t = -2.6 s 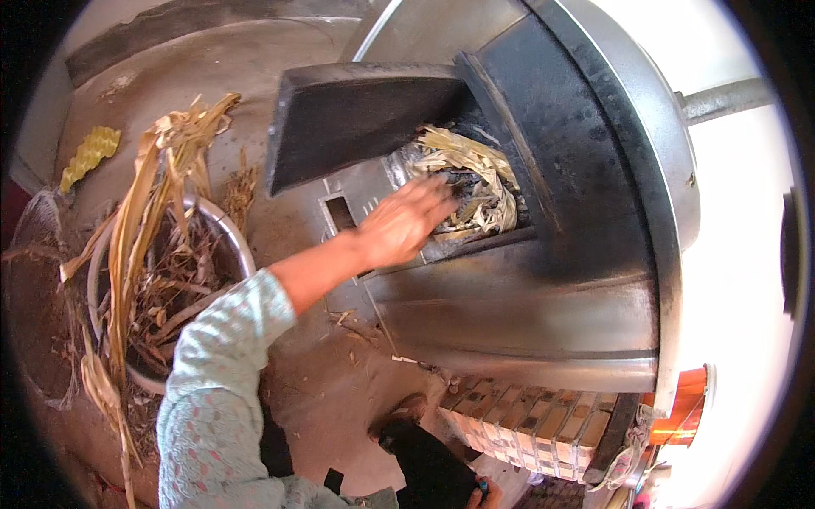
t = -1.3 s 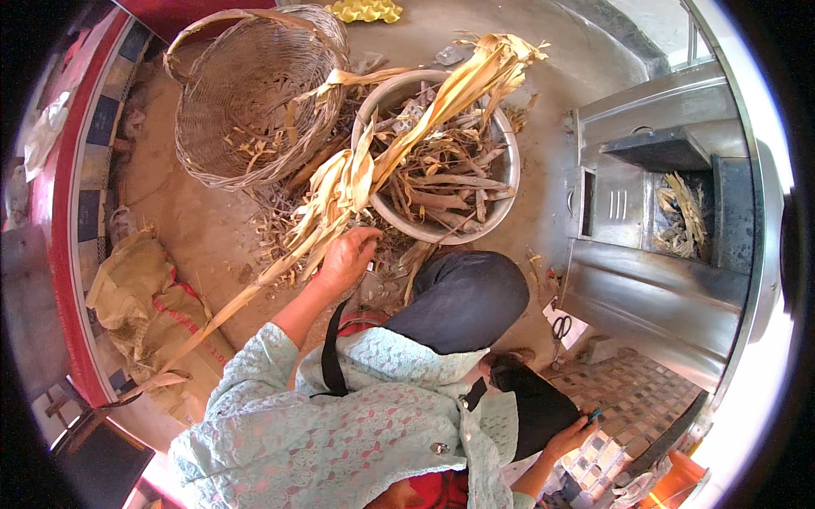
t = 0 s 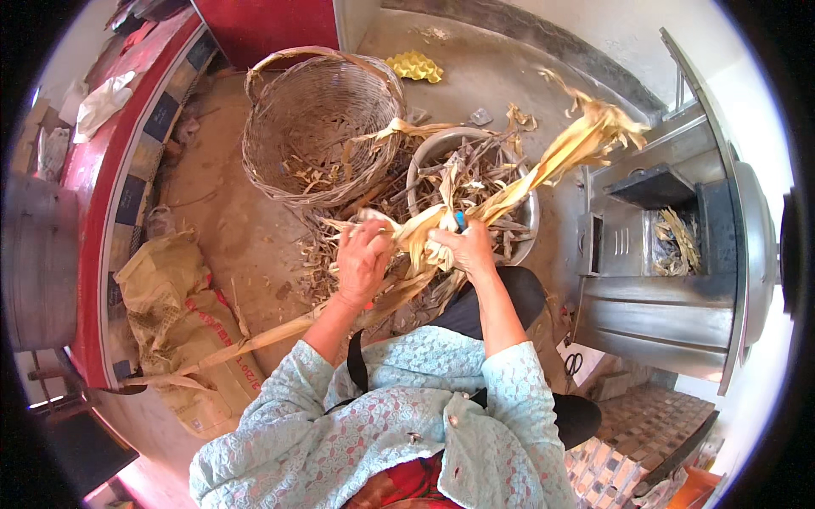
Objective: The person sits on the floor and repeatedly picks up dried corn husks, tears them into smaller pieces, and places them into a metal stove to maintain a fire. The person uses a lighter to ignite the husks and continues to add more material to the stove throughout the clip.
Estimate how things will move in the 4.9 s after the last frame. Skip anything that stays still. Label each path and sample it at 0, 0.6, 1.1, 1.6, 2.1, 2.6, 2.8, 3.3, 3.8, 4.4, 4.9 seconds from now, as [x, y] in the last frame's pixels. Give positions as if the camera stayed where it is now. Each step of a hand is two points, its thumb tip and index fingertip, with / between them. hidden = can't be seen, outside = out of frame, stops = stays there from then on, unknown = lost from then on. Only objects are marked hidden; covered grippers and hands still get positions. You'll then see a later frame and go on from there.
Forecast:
blue lighter: [460, 220] [490, 216] [460, 223] [377, 284] [446, 278] [516, 271] [541, 268] [586, 322] [631, 331] [625, 337] [625, 335]
long dried corn stalk: [439, 248] [428, 239] [412, 236] [354, 256] [342, 235] [405, 210] stops
pale corn husk piece: [427, 232] [443, 212] [427, 228] [357, 277] [425, 230] [473, 231] [514, 243] [571, 268] [606, 301] [602, 308] [596, 312]
left hand: [390, 251]/[387, 246] [384, 218]/[392, 234] [362, 183]/[369, 185] [283, 217]/[278, 218] [260, 176]/[267, 185] [457, 270]/[452, 221] [498, 293]/[507, 247] [572, 282]/[579, 279] [620, 293]/[624, 293] [617, 310]/[606, 314] [603, 336]/[594, 335]
right hand: [430, 233]/[450, 216] [459, 211]/[458, 199] [429, 236]/[418, 225] [357, 287]/[357, 295] [448, 219]/[429, 224] [493, 229]/[475, 231] [531, 250]/[520, 243] [604, 311]/[591, 301] [631, 321]/[625, 313] [629, 332]/[620, 322] [626, 325]/[619, 321]

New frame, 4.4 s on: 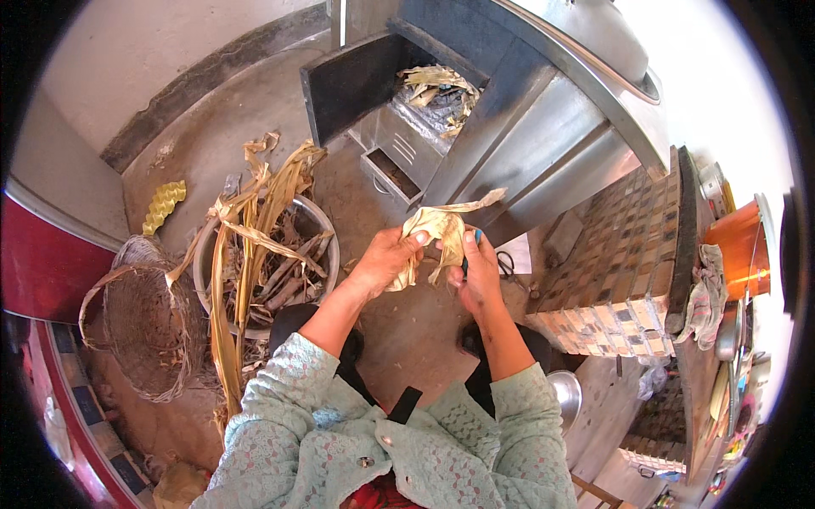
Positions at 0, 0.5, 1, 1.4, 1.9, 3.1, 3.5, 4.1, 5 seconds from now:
blue lighter: [476, 238] [470, 238] [457, 254] [450, 258] [438, 266] [444, 271] stops
pale corn husk piece: [436, 229] [436, 240] [409, 214] [404, 208] [411, 207] [419, 212] stops
left hand: [426, 234]/[428, 243] [443, 268]/[441, 271] [415, 234]/[420, 231] [400, 221]/[402, 227] [386, 211]/[400, 218] [398, 219]/[399, 218] [398, 217]/[399, 216] [397, 219]/[400, 218] [402, 224]/[400, 224]
right hand: [471, 231]/[457, 230] [459, 231]/[451, 233] [471, 231]/[445, 238] [462, 232]/[436, 254] [445, 242]/[428, 260] [451, 248]/[437, 265] stops

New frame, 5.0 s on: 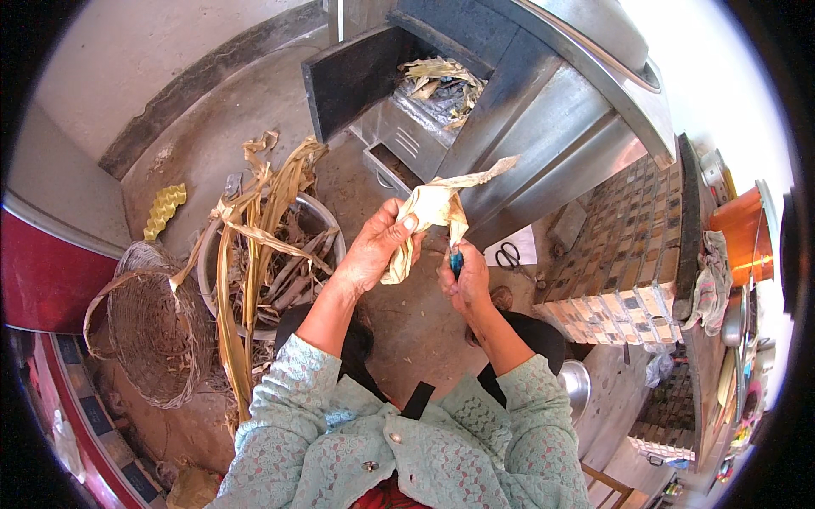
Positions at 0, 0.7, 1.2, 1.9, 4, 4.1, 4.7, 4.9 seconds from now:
blue lighter: [456, 263] [458, 259] [461, 256] [540, 346] [545, 380] stops
pale corn husk piece: [433, 206] [438, 218] [439, 218] [417, 170] [449, 88] [449, 89] [463, 95] [462, 93]
left hand: [412, 218]/[410, 219] [420, 229]/[418, 230] [417, 230]/[416, 230] [407, 187]/[407, 184] [445, 92]/[442, 86] stops
right hand: [462, 240]/[450, 256] [465, 237]/[450, 255] [474, 231]/[455, 251] [538, 348]/[537, 336] [544, 375]/[544, 363] stops

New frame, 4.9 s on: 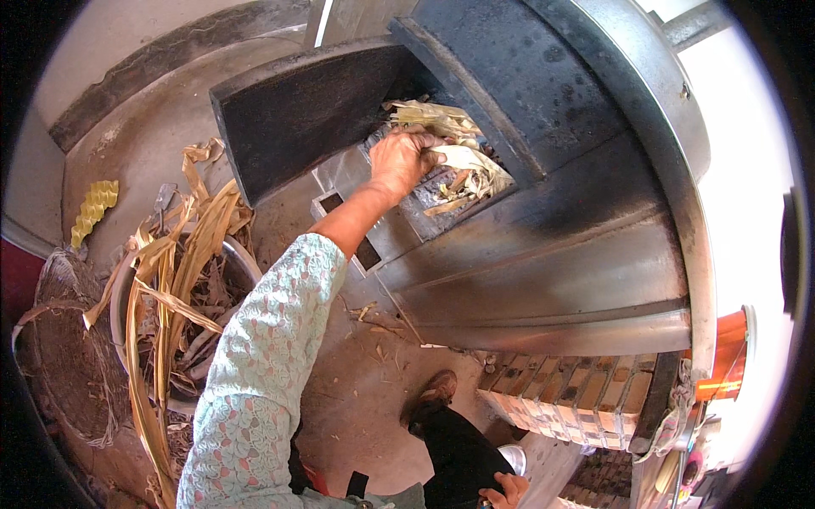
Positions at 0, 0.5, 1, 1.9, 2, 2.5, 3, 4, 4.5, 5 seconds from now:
pale corn husk piece: [461, 160] [460, 158] [459, 157] [467, 150] [469, 150] [472, 147] [475, 149] [474, 148] [477, 145] [486, 145]
left hand: [440, 160]/[443, 143] [440, 167]/[445, 144] [424, 184]/[442, 149] [438, 173]/[453, 152] [441, 172]/[457, 153] [450, 167]/[465, 150] [453, 173]/[466, 152] [441, 170]/[451, 151] [457, 170]/[451, 157] [456, 167]/[462, 157]

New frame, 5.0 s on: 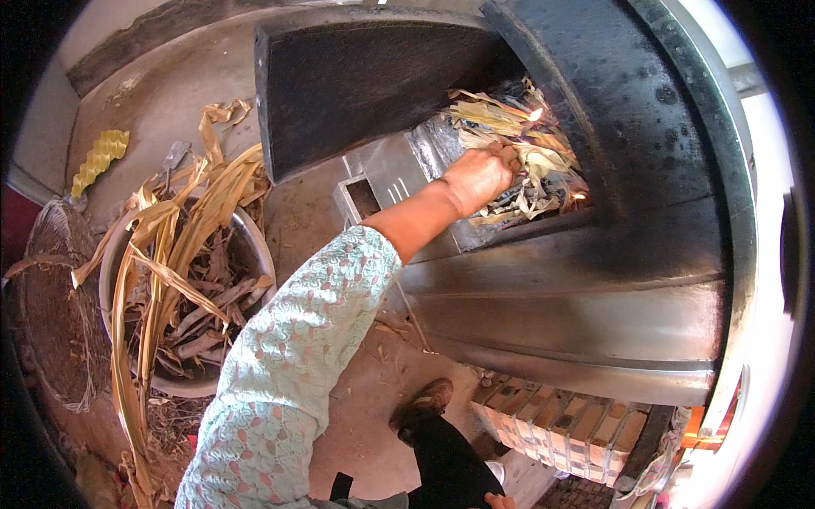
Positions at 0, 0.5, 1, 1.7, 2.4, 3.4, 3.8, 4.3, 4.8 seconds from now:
blue lighter: hidden outside outside [513, 480] [464, 385] [455, 355] stops
left hand: [502, 176]/[509, 167] [495, 182]/[513, 166] [399, 326]/[416, 314] [330, 454]/[342, 434] [334, 463]/[343, 443] [347, 453]/[348, 443] [272, 443]/[268, 431] unknown
right hand: outside/[473, 508] outside/[477, 504] outside/[472, 496] [502, 478]/[512, 468] [459, 389]/[458, 388] [473, 360]/[466, 355] [475, 366]/[470, 352] [482, 374]/[480, 364] [490, 392]/[492, 386]

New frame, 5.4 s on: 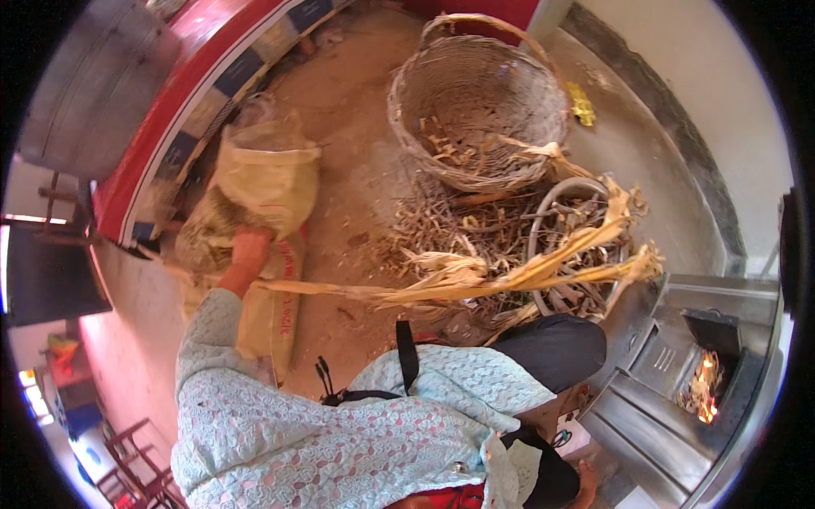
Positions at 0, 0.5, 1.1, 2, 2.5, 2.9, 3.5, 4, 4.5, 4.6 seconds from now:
yellow woven sack: [250, 229] [300, 243] [317, 237] stops
handful of dried husk scraps: hidden [358, 218] [358, 218] [358, 218] [360, 220] [360, 220] [372, 231] [407, 239] [423, 246] [424, 246]
left hand: [261, 241]/[262, 240] [307, 309]/[303, 307] [339, 222]/[330, 218] [284, 242]/[293, 244] [317, 249]/[323, 250] [320, 247]/[325, 246] [308, 244]/[310, 238] [315, 226]/[316, 213] [328, 208]/[326, 193] [335, 205]/[333, 189]
right hand: [579, 464]/[577, 461] [580, 473]/[577, 464] [586, 474]/[581, 467] [575, 495]/[566, 487] [567, 494]/[560, 493] [566, 495]/[561, 495] [562, 499]/[557, 502] [634, 470]/[626, 456] unknown

